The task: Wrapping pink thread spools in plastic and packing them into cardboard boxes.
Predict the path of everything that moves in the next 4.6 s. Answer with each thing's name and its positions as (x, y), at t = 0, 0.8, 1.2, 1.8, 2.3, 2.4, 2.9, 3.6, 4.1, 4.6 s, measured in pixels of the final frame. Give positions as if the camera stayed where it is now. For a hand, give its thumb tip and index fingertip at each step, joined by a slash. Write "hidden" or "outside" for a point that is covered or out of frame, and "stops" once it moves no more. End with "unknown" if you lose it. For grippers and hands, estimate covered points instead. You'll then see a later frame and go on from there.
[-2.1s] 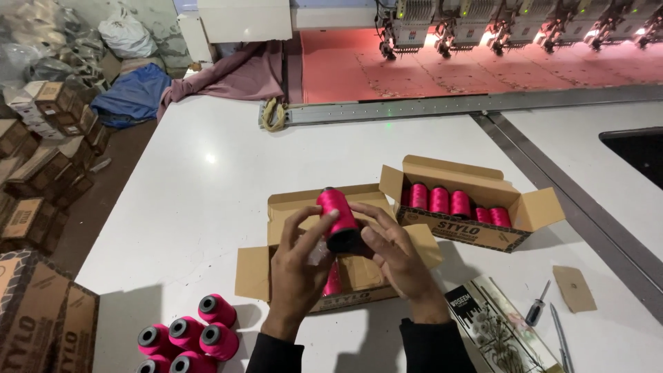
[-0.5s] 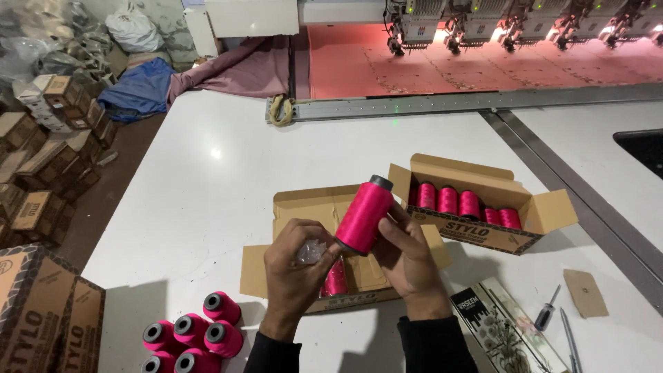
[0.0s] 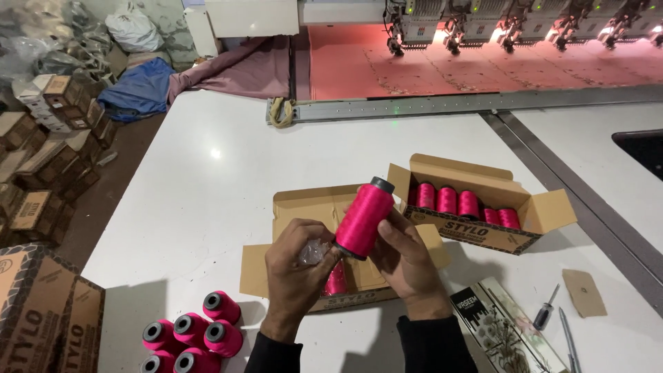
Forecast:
pink thread spool: (364, 218) (362, 222) (364, 223) (367, 222) (360, 230) (364, 228) (363, 227) (371, 225) (388, 224) (415, 221)
crumpled clear plastic wrappers: (312, 252) (312, 250) (312, 250) (317, 248) (311, 256) (310, 253) (320, 247) (320, 252) (319, 252) (258, 267)
left hand: (339, 246)/(328, 239) (338, 240)/(330, 233) (339, 239)/(329, 232) (352, 240)/(348, 230) (316, 226)/(321, 229) (315, 224)/(319, 230) (351, 236)/(346, 240) (335, 233)/(335, 235) (330, 244)/(321, 253) (280, 254)/(275, 253)
right hand: (380, 226)/(364, 194) (388, 218)/(363, 189) (384, 228)/(373, 191) (365, 228)/(371, 187) (361, 228)/(354, 202) (366, 225)/(360, 195) (354, 235)/(364, 191) (381, 210)/(360, 198) (400, 207)/(371, 209) (428, 204)/(412, 206)

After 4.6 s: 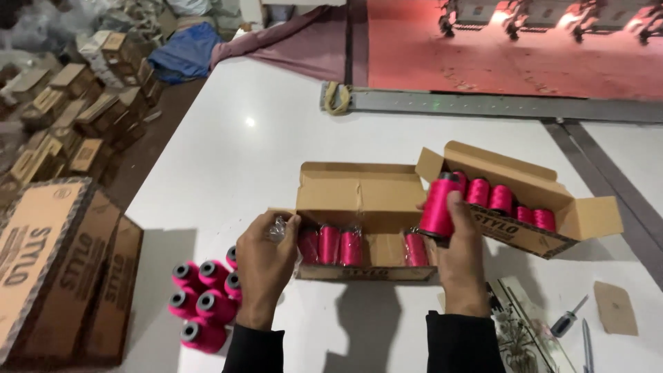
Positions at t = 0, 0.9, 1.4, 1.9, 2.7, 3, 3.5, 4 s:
pink thread spool: (440, 206) (242, 315) stops
pink thread spool: (351, 249) (351, 249) (351, 249) (351, 249) (353, 235) (352, 220) (363, 213) (351, 212)
crumpled clear plastic wrappers: (279, 230) (144, 345) (227, 279) (299, 226) (303, 218) (324, 232) (330, 226) (333, 235)
left hand: (300, 220)/(296, 219) (163, 317)/(165, 313) (248, 262)/(244, 262) (320, 213)/(314, 212) (319, 203)/(316, 201) (359, 222)/(348, 215) (356, 197)/(350, 194) (337, 192)/(340, 196)
right hand: (457, 191)/(439, 192) (250, 328)/(239, 294) (303, 261)/(303, 250) (371, 234)/(374, 228) (373, 216)/(369, 219) (358, 205)/(365, 199) (380, 179)/(358, 185) (350, 186)/(345, 186)

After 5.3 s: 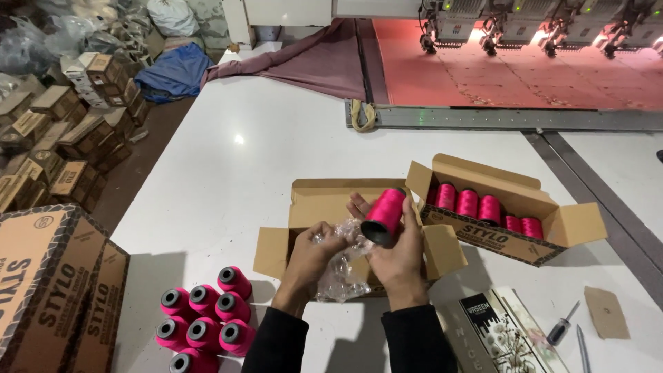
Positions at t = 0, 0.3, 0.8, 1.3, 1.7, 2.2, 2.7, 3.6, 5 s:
pink thread spool: (384, 217) (396, 213) (390, 220) (394, 217) (386, 218) (393, 216) (407, 210) (282, 270) (254, 314)
crumpled clear plastic wrappers: (340, 261) (324, 258) (327, 259) (339, 259) (348, 248) (331, 246) (313, 248) (210, 299) (313, 252)
left hand: (360, 238)/(342, 243) (319, 233)/(313, 227) (333, 233)/(320, 234) (372, 249)/(372, 230) (364, 241)/(365, 238) (344, 235)/(341, 235) (329, 232)/(331, 234) (219, 276)/(221, 269) (328, 243)/(328, 237)
right hand: (410, 197)/(375, 202) (421, 196)/(384, 192) (407, 200)/(377, 196) (417, 195)/(384, 194) (406, 195)/(373, 196) (420, 197)/(395, 195) (400, 208)/(428, 198) (271, 290)/(279, 246) (385, 246)/(381, 250)

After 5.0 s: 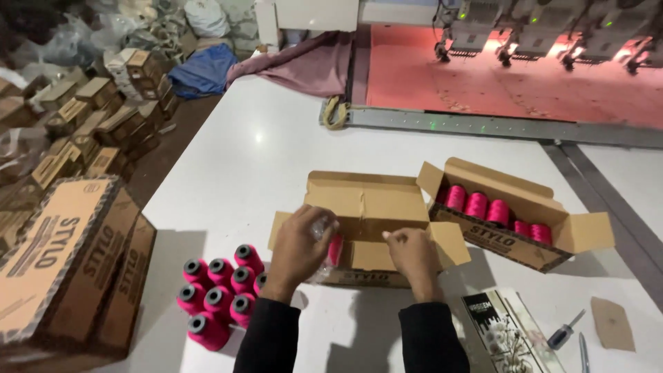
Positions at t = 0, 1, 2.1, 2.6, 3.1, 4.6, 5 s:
pink thread spool: hidden (388, 247) (336, 219) (334, 229) (360, 204) (365, 197) (352, 191)
crumpled clear plastic wrappers: (322, 234) (314, 229) (319, 241) (322, 257) (325, 246) (326, 229) (320, 243)
left hand: (337, 227)/(337, 222) (331, 218)/(331, 212) (335, 202)/(330, 199) (313, 208)/(321, 214) (330, 220)/(320, 190) (339, 216)/(341, 206) (328, 202)/(330, 206)
right hand: (391, 238)/(387, 242) (390, 234)/(391, 232) (341, 200)/(344, 203) (342, 207)/(340, 205) (371, 188)/(366, 190) (376, 188)/(380, 183) (362, 201)/(364, 184)

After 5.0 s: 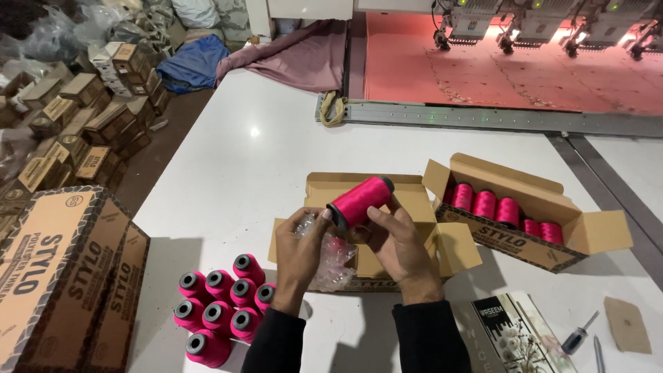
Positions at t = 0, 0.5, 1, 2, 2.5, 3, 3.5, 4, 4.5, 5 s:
pink thread spool: (360, 202) (374, 196) (365, 205) (375, 213) (385, 205) (410, 197) (374, 206) (303, 296) (286, 335) outside
crumpled clear plastic wrappers: (325, 254) (322, 251) (334, 238) (332, 246) (329, 245) (321, 253) (298, 293) (225, 346) outside hidden
left hand: (333, 211)/(335, 214) (329, 213)/(325, 201) (338, 233)/(335, 219) (344, 241)/(351, 232) (336, 245)/(334, 236) (339, 250)/(342, 242) (318, 295)/(312, 280) (240, 312)/(235, 307) outside outside
right hand: (369, 210)/(371, 189) (372, 200)/(389, 182) (355, 214)/(380, 187) (369, 204)/(383, 198) (397, 195)/(391, 195) (404, 199)/(434, 193) (374, 208)/(401, 197) (300, 305)/(299, 269) (278, 333)/(270, 298) outside

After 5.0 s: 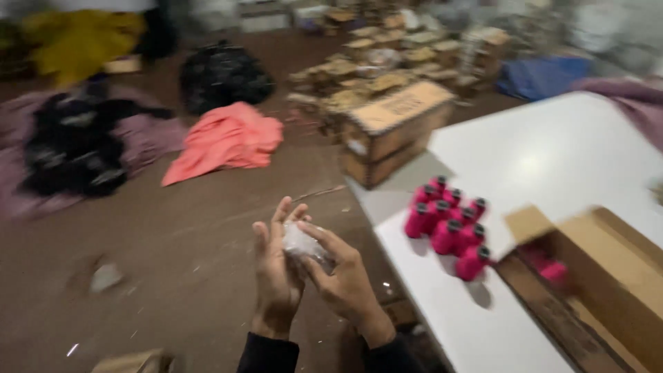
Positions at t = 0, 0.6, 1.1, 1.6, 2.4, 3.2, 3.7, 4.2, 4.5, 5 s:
crumpled clear plastic wrappers: (305, 245) outside outside outside hidden hidden hidden hidden hidden hidden
left hand: (253, 226)/(288, 200) outside unknown
right hand: (304, 259)/(297, 225) outside outside outside unknown

